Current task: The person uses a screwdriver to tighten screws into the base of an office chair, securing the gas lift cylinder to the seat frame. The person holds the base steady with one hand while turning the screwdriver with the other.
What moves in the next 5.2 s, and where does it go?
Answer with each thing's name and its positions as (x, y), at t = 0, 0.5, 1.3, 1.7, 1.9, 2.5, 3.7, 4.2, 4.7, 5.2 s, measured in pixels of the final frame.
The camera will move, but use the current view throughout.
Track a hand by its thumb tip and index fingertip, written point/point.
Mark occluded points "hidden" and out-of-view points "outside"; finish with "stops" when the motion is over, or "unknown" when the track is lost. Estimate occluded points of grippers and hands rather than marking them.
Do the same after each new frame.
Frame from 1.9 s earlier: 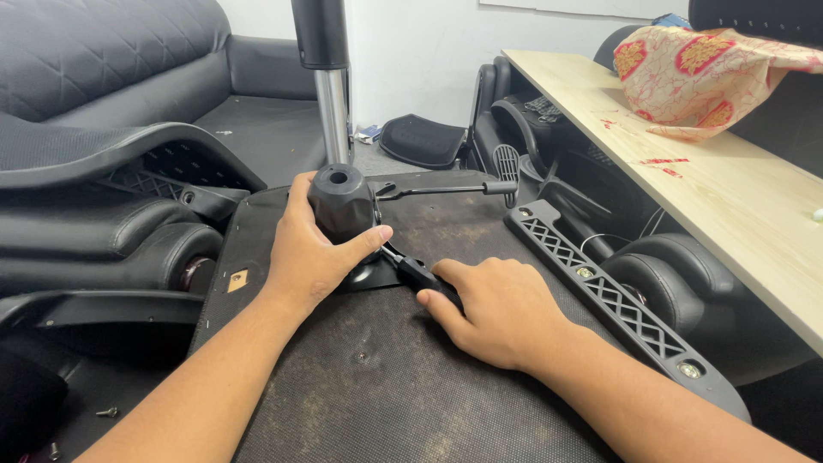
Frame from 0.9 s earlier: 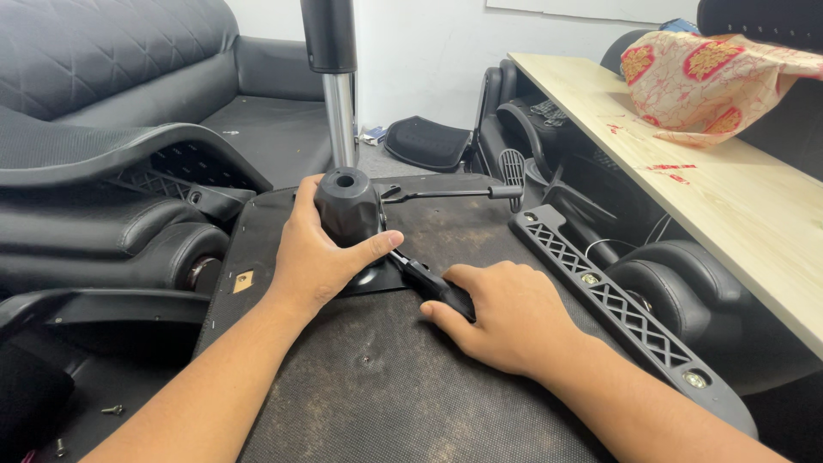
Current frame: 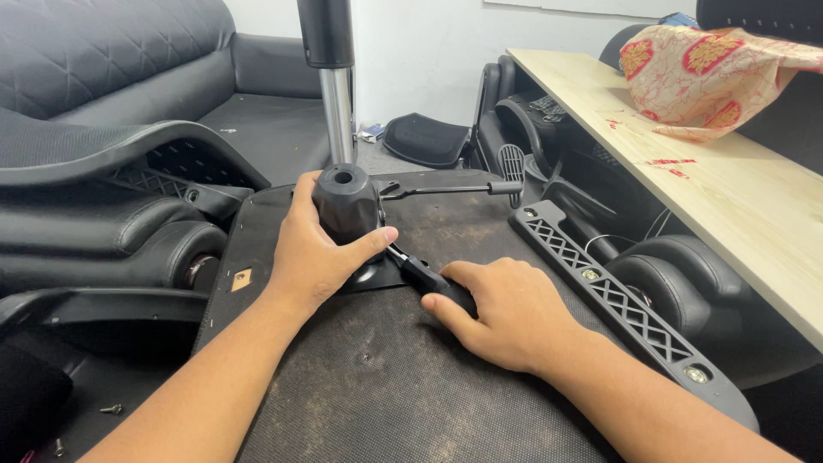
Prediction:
black-handled screwdriver: (424, 277) (424, 277) (470, 271) (477, 263) (472, 269) (509, 266) (499, 288) (504, 279) (515, 264) (520, 261)
chair tilt mechanism with gas lift cylinder: (346, 192) (344, 192) (337, 196) (344, 195) (351, 193) (385, 198) (372, 211) (377, 209) (366, 189) (369, 218)
left hand: (393, 235)/(344, 184) (391, 232)/(340, 184) (369, 220)/(362, 186) (373, 212)/(374, 192) (383, 211)/(379, 195) (432, 212)/(409, 196) (376, 243)/(362, 149) (417, 239)/(365, 162) (446, 220)/(353, 176) (393, 238)/(367, 184)
right hand: (433, 307)/(445, 286) (433, 302)/(437, 283) (501, 274)/(491, 274) (510, 253)/(510, 248) (504, 273)/(508, 257) (527, 254)/(537, 256) (491, 300)/(501, 282) (492, 289)/(502, 271) (506, 267)/(518, 259) (545, 241)/(554, 242)

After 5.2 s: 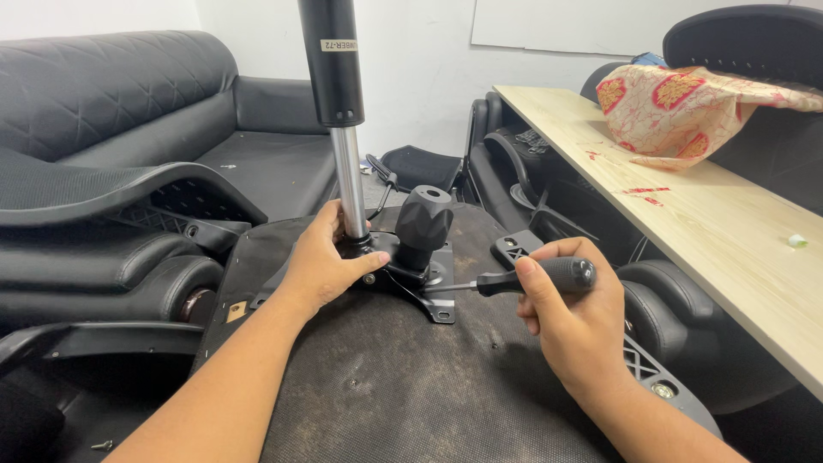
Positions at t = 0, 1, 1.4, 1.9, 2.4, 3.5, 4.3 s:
black-handled screwdriver: (502, 282) (492, 278) (498, 272) (486, 277) (481, 276) (463, 311) (458, 305)
left hand: (385, 260)/(360, 209) (373, 294)/(370, 232) (383, 290)/(366, 245) (406, 287)/(366, 235) (404, 286)/(366, 239) (403, 278)/(364, 234) (407, 282)/(366, 281)
right hand: (523, 262)/(532, 263) (523, 264)/(535, 254) (528, 261)/(544, 249) (519, 267)/(535, 253) (513, 275)/(531, 263) (472, 333)/(479, 316) (479, 344)/(466, 306)

